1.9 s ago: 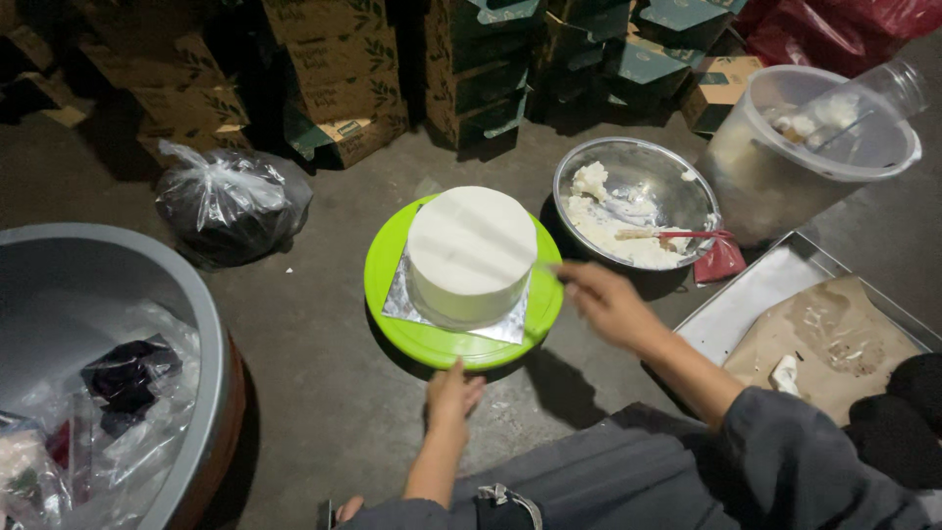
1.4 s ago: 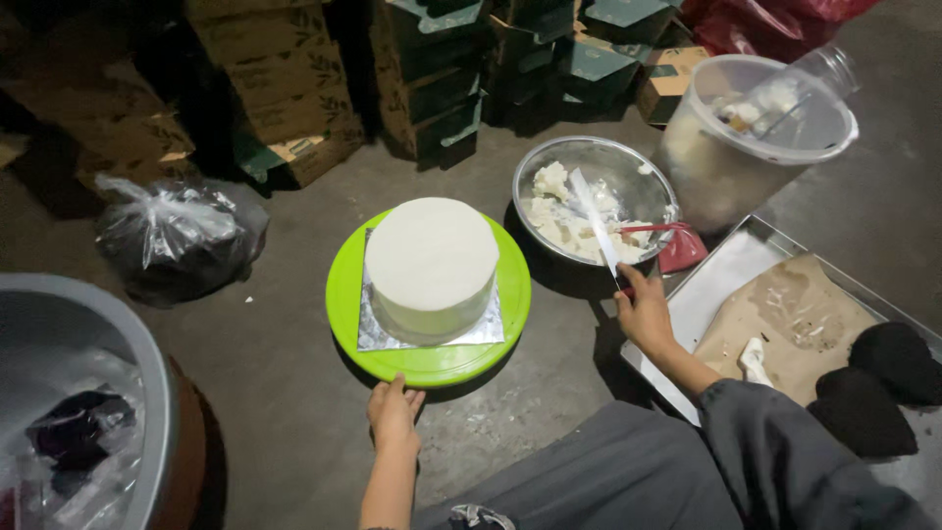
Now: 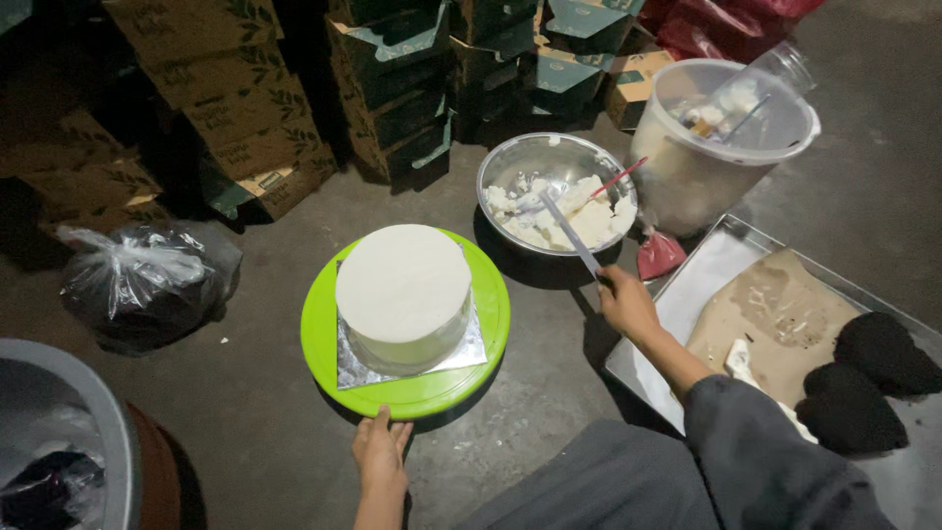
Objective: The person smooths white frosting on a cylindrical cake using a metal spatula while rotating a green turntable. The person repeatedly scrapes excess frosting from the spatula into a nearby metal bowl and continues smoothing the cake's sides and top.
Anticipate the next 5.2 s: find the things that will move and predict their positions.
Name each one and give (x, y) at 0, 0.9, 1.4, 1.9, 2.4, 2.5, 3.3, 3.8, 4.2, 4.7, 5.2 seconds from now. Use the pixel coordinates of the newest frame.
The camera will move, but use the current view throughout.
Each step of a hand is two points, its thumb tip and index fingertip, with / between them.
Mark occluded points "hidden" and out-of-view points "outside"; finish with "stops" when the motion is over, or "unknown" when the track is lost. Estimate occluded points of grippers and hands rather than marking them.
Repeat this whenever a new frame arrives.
metal icing spatula with black handle: (578, 244) (543, 252) (431, 209) (360, 193) (352, 219) (345, 222) (374, 269) (364, 219) (333, 239) (358, 263) (400, 281)
green cake turntable: (406, 325) (421, 317) (436, 311) (448, 305) (437, 313) (435, 313) (431, 313) (436, 311) (440, 312) (436, 310) (429, 310)
white frosted cake on foil board: (405, 296) (424, 285) (441, 278) (454, 273) (441, 283) stops
left hand: (383, 407)/(385, 402) (406, 387)/(412, 398) (416, 382)/(410, 380) (429, 373)/(424, 369) (419, 384)/(416, 379) (418, 387)/(415, 383) (404, 383)/(392, 376) (388, 374)/(392, 374) (432, 382)/(421, 378) (421, 382)/(410, 375) (395, 382)/(391, 365)
right hand: (599, 285)/(598, 268) (576, 299)/(565, 273) (490, 225)/(481, 208) (365, 215)/(378, 210) (352, 241)/(369, 233) (351, 250)/(368, 241) (391, 293)/(396, 276) (380, 276)/(389, 264) (345, 265)/(353, 246) (374, 296)/(382, 273) (430, 310)/(429, 292)

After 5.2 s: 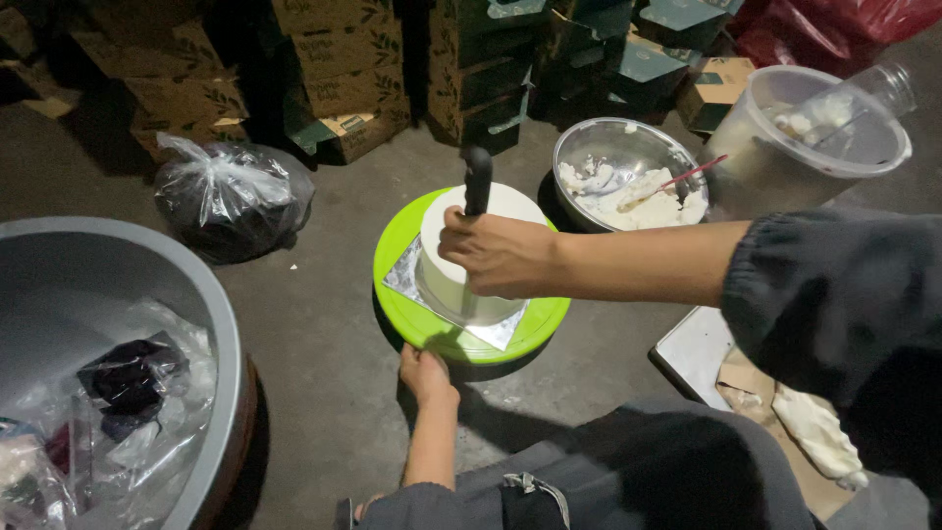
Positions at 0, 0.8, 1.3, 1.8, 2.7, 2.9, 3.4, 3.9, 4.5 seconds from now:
metal icing spatula with black handle: (474, 236) (409, 184) (436, 215) (479, 238) (401, 182) (407, 191) (453, 226) (515, 226) (405, 169)
left hand: (429, 341)/(426, 325) (478, 349)/(468, 345) (460, 348)/(452, 342) (412, 323)/(408, 321) (468, 344)/(461, 337) (469, 347)/(460, 338) (431, 336)/(417, 320) (392, 311)/(375, 305) (445, 338)/(443, 340)
right hand: (499, 268)/(499, 250) (416, 219)/(424, 204) (450, 251)/(455, 234) (503, 265)/(506, 252) (415, 220)/(420, 200) (418, 228)/(422, 208) (472, 256)/(474, 241) (529, 255)/(523, 238) (417, 215)/(423, 197)

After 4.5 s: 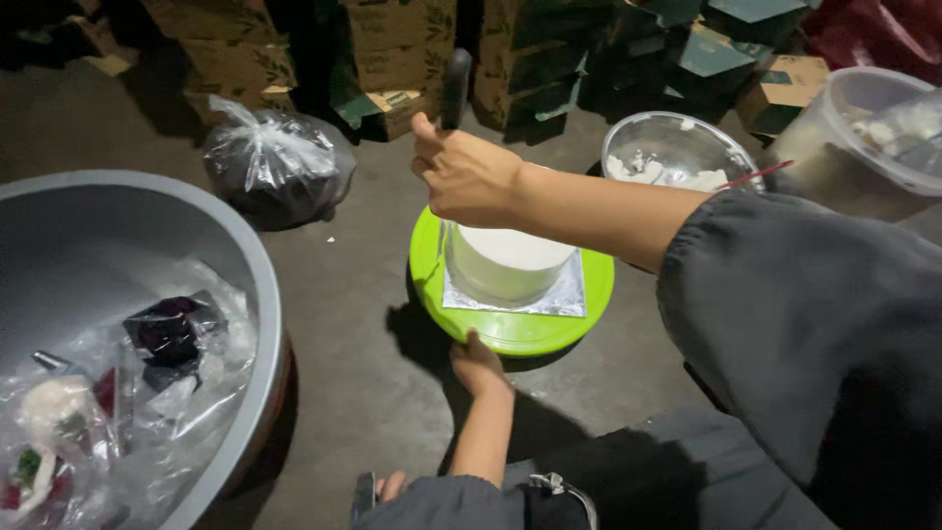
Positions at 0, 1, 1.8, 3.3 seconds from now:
metal icing spatula with black handle: (449, 150) (493, 205) (556, 222) (665, 223)
left hand: (470, 324)/(467, 326) (447, 316)/(436, 311) (415, 273)/(411, 263) (449, 325)/(432, 319)
right hand: (458, 198)/(465, 180) (508, 234)/(510, 218) (583, 241)/(573, 225) (671, 257)/(665, 228)

